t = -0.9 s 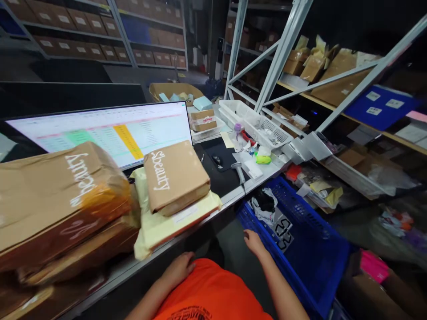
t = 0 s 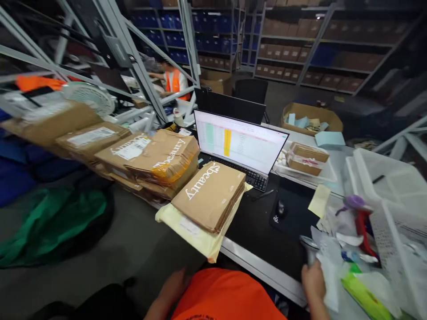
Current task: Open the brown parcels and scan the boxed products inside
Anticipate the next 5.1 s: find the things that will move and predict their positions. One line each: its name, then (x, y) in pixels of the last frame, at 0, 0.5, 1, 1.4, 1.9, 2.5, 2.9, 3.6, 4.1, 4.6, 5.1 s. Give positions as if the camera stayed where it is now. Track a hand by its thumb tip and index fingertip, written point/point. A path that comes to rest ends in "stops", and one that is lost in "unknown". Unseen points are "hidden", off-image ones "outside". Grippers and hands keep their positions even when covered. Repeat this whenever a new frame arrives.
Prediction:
small brown cardboard parcel: (209, 196) (209, 196) (211, 194) (212, 195) (235, 201) (270, 238) (267, 240) (260, 247) (264, 235) (264, 237) (268, 226)
gray handheld barcode scanner: (310, 245) (318, 245) (326, 245) (326, 245) (326, 245) (326, 245) (326, 245) (326, 245) (326, 245) (326, 245) (327, 249)
black computer mouse: (281, 209) (281, 209) (280, 208) (281, 206) (280, 207) (281, 207) (281, 206) (280, 207) (280, 207) (297, 208) (290, 209)

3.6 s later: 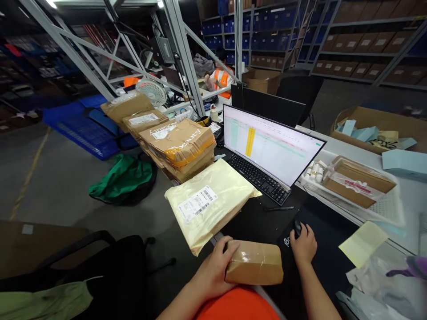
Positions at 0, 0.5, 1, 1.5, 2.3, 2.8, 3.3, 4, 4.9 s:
small brown cardboard parcel: (254, 263) (264, 252) (264, 254) (272, 245) (259, 267) (264, 272) (259, 259) (258, 255) (257, 259)
gray handheld barcode scanner: (349, 304) (349, 304) (349, 304) (354, 313) (310, 300) (326, 295) (329, 292) (333, 287) (333, 287)
black computer mouse: (298, 229) (298, 230) (319, 239) (307, 237) (307, 237) (307, 237) (307, 237) (300, 233) (300, 231)
left hand: (235, 284)/(240, 243) (245, 275)/(242, 234) (240, 263)/(252, 241) (262, 249)/(254, 226) (239, 275)/(253, 296) (240, 275)/(256, 270) (243, 261)/(256, 242) (233, 256)/(241, 246) (237, 256)/(243, 248)
right hand: (295, 230)/(301, 224) (293, 229)/(304, 224) (315, 239)/(316, 232) outside outside/(306, 313) (317, 310)/(321, 305) unknown

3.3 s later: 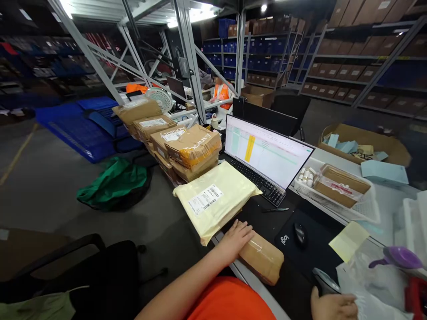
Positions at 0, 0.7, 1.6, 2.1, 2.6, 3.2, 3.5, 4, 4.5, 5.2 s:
small brown cardboard parcel: (259, 255) (259, 249) (258, 253) (256, 251) (258, 248) (258, 250) (258, 251) (256, 251) (255, 249) (251, 248)
slim black utility knife: (276, 210) (276, 210) (276, 210) (276, 210) (276, 210) (276, 210) (276, 210) (280, 207) (292, 220) (248, 245)
left hand: (245, 255)/(257, 236) (236, 250)/(243, 240) (239, 250)/(245, 242) (238, 253)/(244, 241) (242, 252)/(245, 241) (242, 254)/(245, 243) (241, 251)/(245, 242) (238, 251)/(247, 242) (240, 257)/(249, 249) (241, 258)/(244, 256)

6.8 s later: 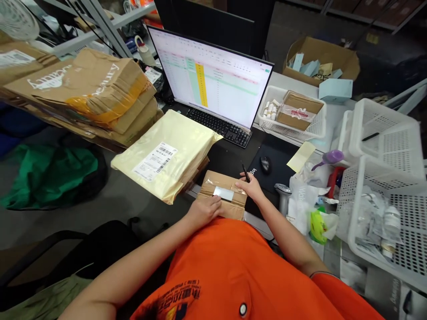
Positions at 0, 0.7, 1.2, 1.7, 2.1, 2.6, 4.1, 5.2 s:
small brown cardboard parcel: (223, 196) (225, 197) (226, 186) (232, 175) (231, 176) (230, 180) (237, 185) (244, 208)
light blue product box: (223, 194) (223, 194) (222, 182) (228, 176) (227, 176) (227, 179) (221, 186) (256, 204)
slim black utility knife: (246, 173) (254, 196) (284, 182) (238, 204) (238, 204) (273, 189) hidden hidden
left hand: (222, 205)/(222, 197) (233, 190)/(232, 183) (220, 172)/(214, 164) (219, 170)/(209, 157) (219, 171)/(209, 156) (211, 177)/(205, 163) (215, 159)/(216, 154) (226, 192)/(231, 189)
right hand: (236, 181)/(240, 175) (261, 199)/(256, 190) (283, 188)/(279, 179) (248, 211)/(242, 203) (248, 209)/(241, 201) (270, 188)/(271, 182) (229, 197)/(233, 178) (273, 202)/(284, 182)

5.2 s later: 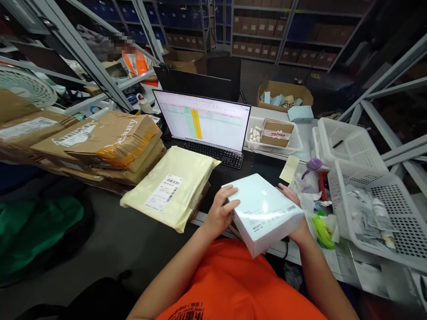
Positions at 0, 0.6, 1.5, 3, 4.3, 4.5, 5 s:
light blue product box: (262, 212) (242, 192) (229, 183) (235, 209) stops
gray handheld barcode scanner: (282, 202) (282, 202) (294, 208) (283, 202) (283, 202) (283, 202) hidden
left hand: (234, 208)/(239, 204) (235, 204)/(228, 190) (232, 199)/(210, 183) (223, 237)/(212, 209) (225, 236)/(220, 205) stops
right hand: (275, 209)/(280, 190) (280, 214)/(290, 199) (287, 221)/(288, 224) (258, 181)/(261, 176) (258, 179)/(259, 175) (258, 180)/(260, 175) (234, 168)/(230, 164)

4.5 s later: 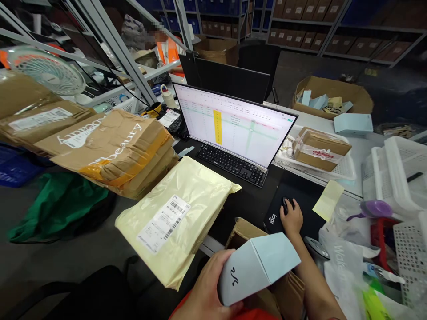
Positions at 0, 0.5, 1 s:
right hand: (283, 207)/(287, 200) (255, 186)/(251, 179) (243, 179)/(242, 175)

